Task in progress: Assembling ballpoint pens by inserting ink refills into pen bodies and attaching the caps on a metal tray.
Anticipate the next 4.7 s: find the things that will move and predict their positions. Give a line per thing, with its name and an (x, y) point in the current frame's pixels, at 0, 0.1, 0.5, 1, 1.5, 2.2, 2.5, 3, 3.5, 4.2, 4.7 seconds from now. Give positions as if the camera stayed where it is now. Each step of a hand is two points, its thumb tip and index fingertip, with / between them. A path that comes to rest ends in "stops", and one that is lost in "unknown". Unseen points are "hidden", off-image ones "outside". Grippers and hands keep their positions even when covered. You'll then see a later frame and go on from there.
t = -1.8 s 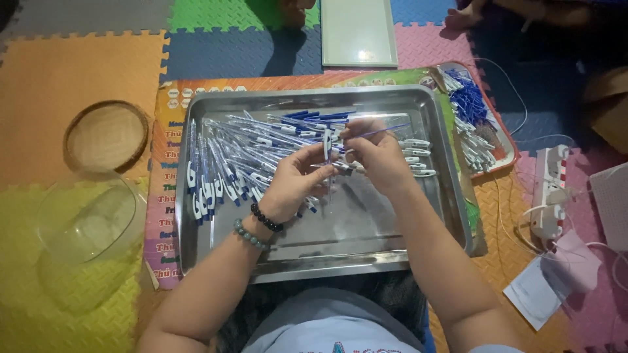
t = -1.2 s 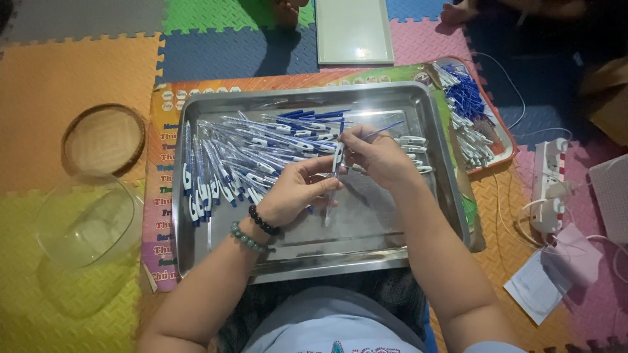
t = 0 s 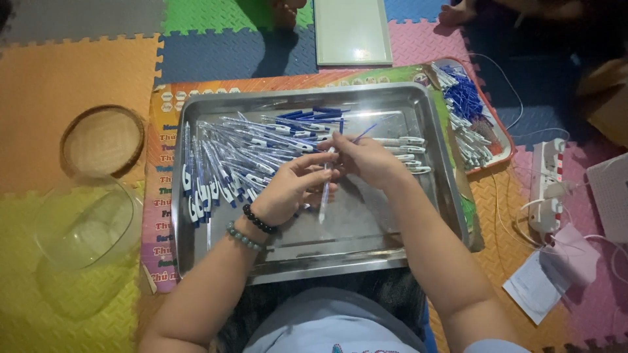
clear pen with white clip: (327, 186) (321, 184) (303, 171) (293, 169) (292, 167) (296, 181) (304, 190) (307, 188) (322, 191) (385, 203) (385, 203)
thin blue refill stick: (359, 136) (357, 139) (364, 139) (361, 137) (362, 135) (422, 108) (428, 106) (434, 102) (432, 100) (422, 103) (415, 105)
thin blue refill stick: hidden hidden (331, 149) (333, 144) (344, 136) (414, 106) (423, 101) (430, 99) (425, 98) (415, 101) (404, 111)
left hand: (330, 175)/(333, 154) (325, 166)/(329, 155) (312, 152)/(319, 150) (303, 148)/(311, 146) (300, 148)/(307, 145) (311, 156)/(317, 152) (321, 163)/(326, 160) (320, 164)/(326, 161) (329, 183)/(333, 154) (327, 189)/(332, 189) (297, 182)/(300, 173)
right hand: (333, 133)/(322, 143) (332, 134)/(319, 149) (338, 132)/(333, 131) (345, 127)/(334, 132) (343, 128)/(335, 137) (420, 99)/(415, 105) (421, 96)/(414, 103) (423, 93)/(415, 98) (413, 96)/(410, 103) (406, 103)/(406, 109) (404, 103)/(403, 108)

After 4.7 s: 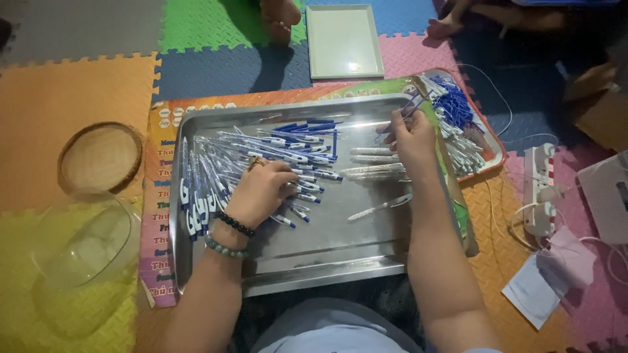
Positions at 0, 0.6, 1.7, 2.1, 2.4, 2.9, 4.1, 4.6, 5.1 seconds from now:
clear pen with white clip: hidden hidden (308, 168) (308, 168) (309, 169) (309, 169) (308, 172) (317, 189) (321, 192)
thin blue refill stick: (407, 113) (409, 110) (334, 142) (338, 143) (344, 143) (340, 147) (333, 162) (344, 140) (357, 141)
thin blue refill stick: (396, 119) (396, 117) (327, 131) stops
left hand: (294, 191)/(297, 181) (294, 186)/(298, 182) (312, 172)/(314, 154) (311, 174)/(316, 158) (311, 173)/(317, 159) (310, 174)/(312, 157) (311, 175)/(312, 158) (318, 187)/(324, 169) (319, 197)/(329, 180)
right hand: (396, 111)/(396, 116) (394, 112)/(393, 117) (317, 158)/(322, 149) (315, 159)/(321, 152) (316, 158)/(323, 151) (314, 160)/(322, 153) (311, 165)/(315, 160) (326, 146)/(325, 151) (328, 149)/(332, 159)

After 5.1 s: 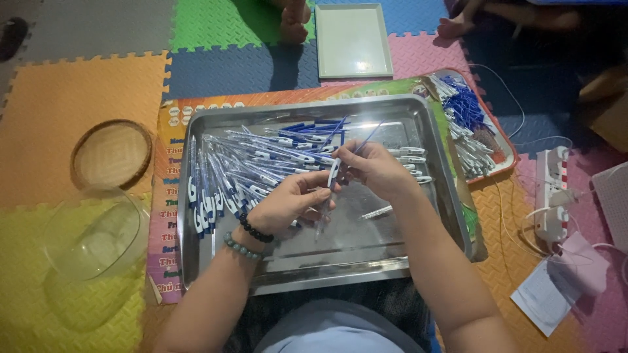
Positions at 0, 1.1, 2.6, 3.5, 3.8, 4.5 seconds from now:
clear pen with white clip: (329, 192) (325, 196) (321, 204) (303, 192) (303, 192) (306, 198)
thin blue refill stick: (365, 141) (362, 143) (375, 130) (365, 149) (364, 147) (386, 131)
thin blue refill stick: hidden hidden hidden (329, 145) (329, 152) (366, 127)
left hand: (326, 197)/(336, 180) (328, 196)/(334, 176) (325, 191)/(329, 166) (307, 169)/(318, 156) (308, 171)/(319, 156) (315, 181)/(322, 163)
right hand: (336, 148)/(339, 159) (339, 147)/(344, 156) (342, 128)/(350, 121) (338, 134)/(330, 144) (336, 145)/(332, 149) (364, 123)/(365, 126)

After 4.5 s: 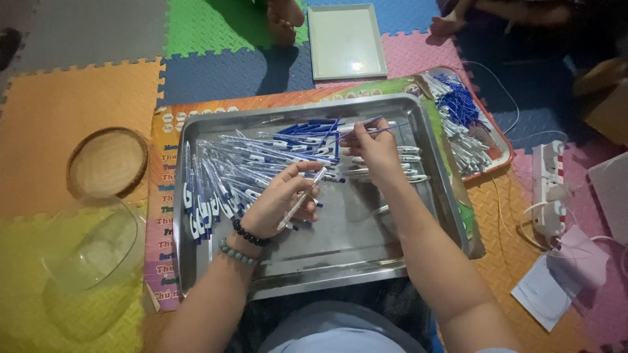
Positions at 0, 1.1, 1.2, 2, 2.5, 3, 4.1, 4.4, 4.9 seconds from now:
clear pen with white clip: (388, 207) (388, 207) (388, 207) (388, 207) (405, 192) (399, 186) stops
clear pen with white clip: (302, 199) (319, 207) (320, 207) (328, 210) (377, 177) (370, 185) stops
thin blue refill stick: (381, 129) (369, 126) (348, 122) hidden hidden (393, 128) (340, 138) (343, 136) (353, 137)
thin blue refill stick: (361, 126) (344, 125) (325, 117) (311, 128) (311, 128) (311, 128) hidden hidden hidden
left hand: (311, 182)/(318, 163) (326, 196)/(325, 177) (327, 195)/(326, 175) (334, 214)/(338, 192) (379, 205)/(384, 191) (296, 167)/(298, 168) (309, 155)/(311, 139) (314, 158)/(317, 141) (312, 159)/(318, 141)
right hand: (358, 122)/(360, 125) (339, 125)/(342, 126) (323, 122)/(324, 123) (349, 118)/(347, 113) (407, 107)/(408, 115) (390, 139)/(385, 147) (328, 144)/(328, 140) stops

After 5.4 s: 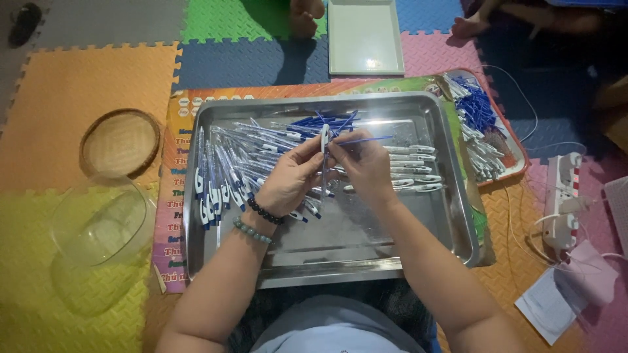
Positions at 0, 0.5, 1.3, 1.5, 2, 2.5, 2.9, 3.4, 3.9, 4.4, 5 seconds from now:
clear pen with white clip: (325, 160) (325, 160) (334, 175) (333, 177) (329, 185) (328, 185) (312, 163) (303, 166) (315, 181) (318, 182) (310, 179)
thin blue refill stick: (361, 140) (355, 145) (384, 131) (382, 134) (403, 129) (372, 136) (366, 144) (369, 144) (383, 131) hidden hidden
left hand: (322, 156)/(326, 135) (326, 154)/(326, 131) (337, 171)/(341, 150) (338, 171)/(344, 152) (333, 179)/(339, 152) (330, 167)/(337, 152) (319, 150)/(329, 149) (315, 147)/(324, 144) (320, 161)/(329, 148) (320, 159)/(328, 149) (323, 160)/(326, 152)
right hand: (331, 148)/(336, 143) (329, 151)/(333, 144) (347, 133)/(347, 141) (350, 129)/(348, 137) (371, 118)/(367, 121) (344, 133)/(332, 142) (336, 147)/(328, 150) (340, 139)/(331, 139) (361, 121)/(356, 128) (345, 130)/(329, 135) (354, 128)/(350, 131)

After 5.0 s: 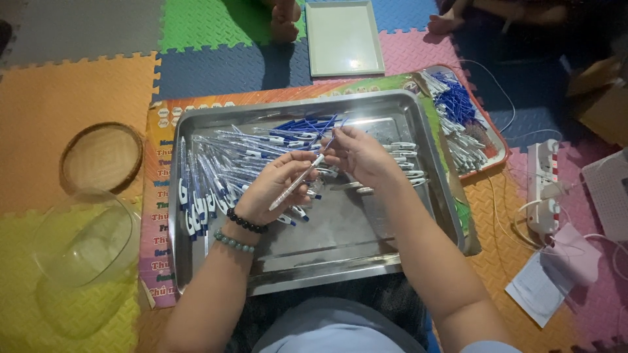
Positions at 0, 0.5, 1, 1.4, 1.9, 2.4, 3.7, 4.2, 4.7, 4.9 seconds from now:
clear pen with white clip: (296, 182) (357, 194) (365, 212) stops
clear pen with white clip: hidden hidden hidden hidden (311, 168) (291, 143) (311, 161) stops
thin blue refill stick: hidden (403, 104) (405, 106) (404, 106) (409, 102) (389, 107) (346, 143) (345, 144) (340, 150) (333, 165)
thin blue refill stick: (333, 138) (354, 139) stops
left hand: (307, 163)/(311, 155) (342, 209)/(364, 191) (318, 181)/(334, 175) (294, 194)/(302, 187) (330, 177)/(332, 173) (290, 137)/(288, 120) (311, 158)/(315, 138) (309, 156)/(314, 137) stops
right hand: (337, 129)/(334, 132) (393, 105)/(397, 106) (397, 108)/(398, 108) (398, 108)/(398, 107) (401, 106)/(401, 104) (371, 114)/(377, 108) (318, 149)/(324, 145) (317, 150)/(323, 146) (313, 151)/(319, 148) (309, 154)/(311, 154)

